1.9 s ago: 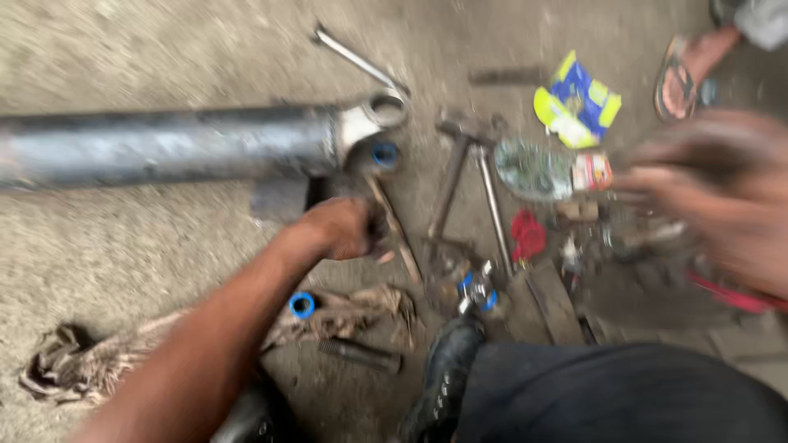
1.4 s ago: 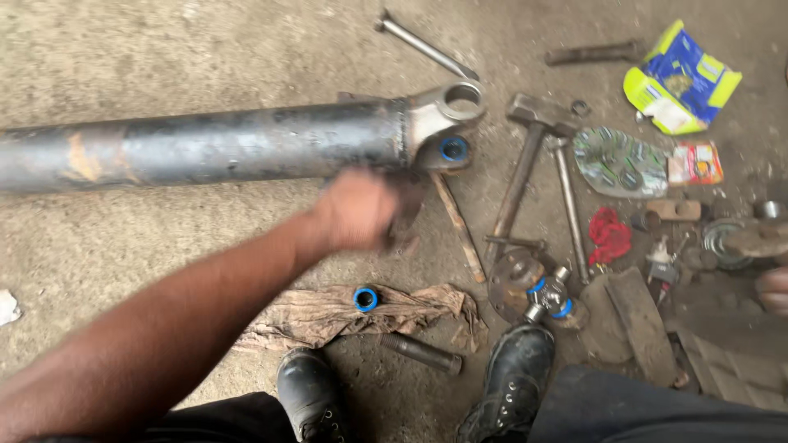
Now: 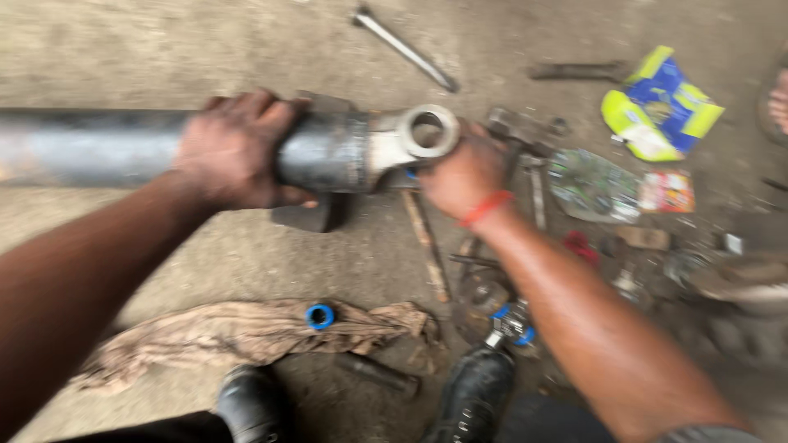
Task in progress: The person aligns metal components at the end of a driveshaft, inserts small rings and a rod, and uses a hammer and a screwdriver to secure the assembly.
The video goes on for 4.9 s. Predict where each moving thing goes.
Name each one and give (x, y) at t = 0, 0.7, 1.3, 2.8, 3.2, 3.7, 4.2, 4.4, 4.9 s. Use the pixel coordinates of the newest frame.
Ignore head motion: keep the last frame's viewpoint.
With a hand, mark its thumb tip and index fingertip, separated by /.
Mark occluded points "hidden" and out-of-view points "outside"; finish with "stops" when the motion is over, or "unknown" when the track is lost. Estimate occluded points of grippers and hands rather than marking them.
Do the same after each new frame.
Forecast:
black driveshaft with silver yoke: (215, 150) (283, 148) (205, 155) (186, 141) (161, 144) (200, 148) (152, 162) (91, 170) (114, 171)
long steel punch rod with head: (538, 197) (538, 197) (538, 197) (538, 197) (538, 197) (538, 197) (538, 197) (549, 215) (555, 127)
left hand: (308, 210)/(297, 102) (315, 208)/(304, 106) (310, 215)/(297, 110) (309, 216)/(294, 129) (310, 214)/(296, 132) (318, 219)/(301, 128) (309, 216)/(296, 124) (308, 217)/(291, 122) (316, 217)/(299, 127)
right hand: (424, 169)/(424, 139) (421, 198)/(419, 158) (411, 197)/(407, 151) (413, 193)/(408, 166) (417, 191)/(425, 171) (463, 181)/(473, 159) (524, 216)/(551, 199) (539, 198)/(565, 176) (647, 51)/(619, 63)

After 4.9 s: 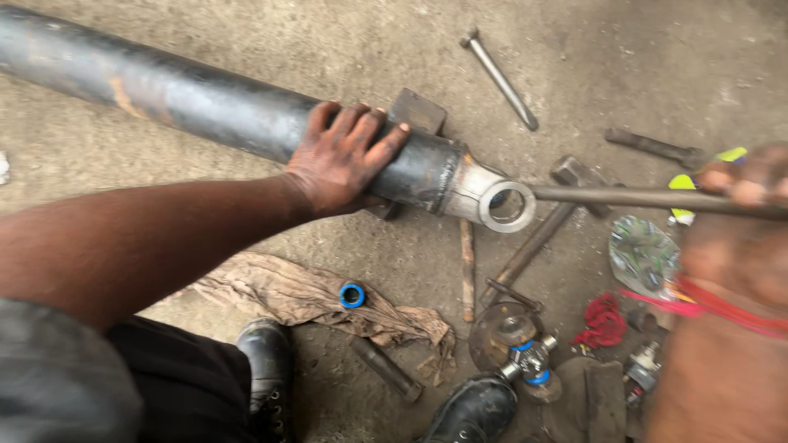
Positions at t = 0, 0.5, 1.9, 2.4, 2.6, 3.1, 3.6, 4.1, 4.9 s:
black driveshaft with silver yoke: (259, 119) (270, 123) (253, 132) (279, 136) (273, 134) (278, 132) (280, 132) (277, 133) (273, 136)
long steel punch rod with head: (671, 201) (648, 191) (546, 306) stops
wooden stick: (468, 268) (468, 268) (459, 278) (646, 204) (625, 200) (611, 198) (607, 199) (579, 186) (594, 196)
left hand: (388, 208)/(404, 122) (388, 214)/(403, 126) (371, 216)/(385, 138) (380, 214)/(393, 134) (379, 215)/(391, 134) (382, 215)/(396, 133) (381, 213)/(397, 133) (379, 219)/(395, 132) (374, 223)/(397, 128)
right hand: (784, 156)/(747, 159) (734, 152)/(704, 165) (458, 227)/(462, 210) (771, 215)/(685, 216) (760, 218)/(662, 213) (716, 234)/(628, 208) (689, 245)/(598, 210) (662, 182)/(600, 196) (671, 196)/(600, 212)

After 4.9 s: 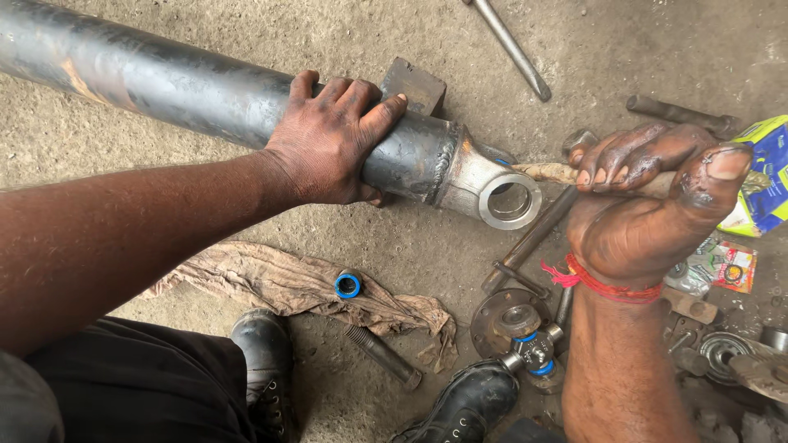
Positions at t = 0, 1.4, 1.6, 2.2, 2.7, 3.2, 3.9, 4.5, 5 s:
black driveshaft with silver yoke: (259, 106) (276, 113) (277, 113) (288, 110) (304, 138) (308, 127) (281, 98) (272, 90) (287, 96)
wooden stick: (634, 180) (573, 316) stops
right hand: (735, 181)/(636, 197) (552, 185)/(571, 177) (521, 176)/(524, 158) (510, 183)/(515, 156) (522, 166)/(511, 164) (527, 177)/(525, 178) (503, 183)/(500, 183) (529, 203)/(513, 178) (512, 214)/(518, 180)

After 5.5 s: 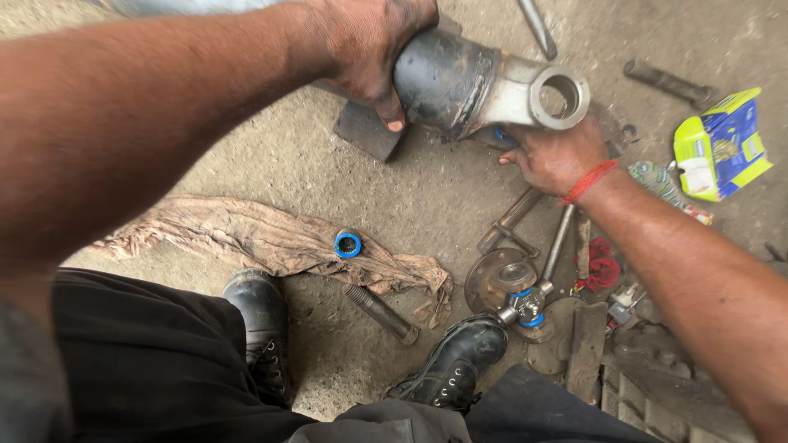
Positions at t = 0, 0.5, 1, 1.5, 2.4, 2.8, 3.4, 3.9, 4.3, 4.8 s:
black driveshaft with silver yoke: (314, 31) (299, 35) (305, 49) (248, 27) (259, 39) (266, 50) (275, 50) (278, 55) (273, 52) (263, 47)
long steel punch rod with head: (559, 240) (559, 240) (566, 192) (565, 189) (699, 157) (619, 73) (597, 89) (539, 93) (522, 88) (560, 109)
left hand: (388, 129)/(418, 37) (386, 140)/(414, 37) (383, 143)/(424, 29) (380, 127)/(422, 28) (399, 106)/(444, 55) (399, 112)/(441, 59) (400, 113)/(441, 65) (403, 113)/(440, 64) (403, 113)/(443, 60) (397, 117)/(442, 63)
right hand: (502, 159)/(501, 125) (544, 159)/(554, 142) (555, 205)/(580, 195) (567, 205)/(597, 192) (732, 164)/(716, 168) outside/(739, 127) (703, 131)/(635, 141) (579, 158)/(564, 156) (542, 127)/(534, 152) (611, 155)/(584, 163)

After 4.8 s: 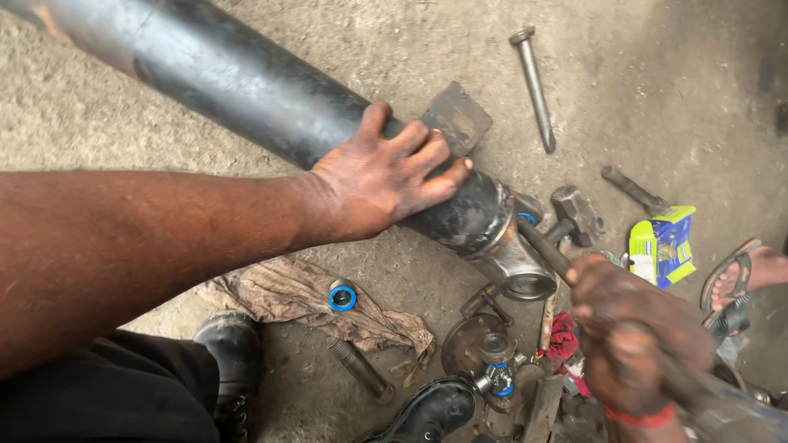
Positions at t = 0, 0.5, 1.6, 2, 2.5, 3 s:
black driveshaft with silver yoke: (283, 106) (292, 111) (318, 91) (320, 109) (329, 124) (329, 127)
long steel punch rod with head: (609, 314) (714, 325) (537, 355) stops
left hand: (407, 201)/(464, 165) (411, 200)/(466, 166) (380, 214)/(442, 130) (367, 211)/(434, 123) (370, 209)/(436, 129) (377, 205)/(442, 114)
right hand: (625, 331)/(590, 316) outside/(733, 327) (530, 214)/(518, 206) (512, 210)/(507, 198) (505, 221)/(504, 208) (488, 316)/(500, 302)

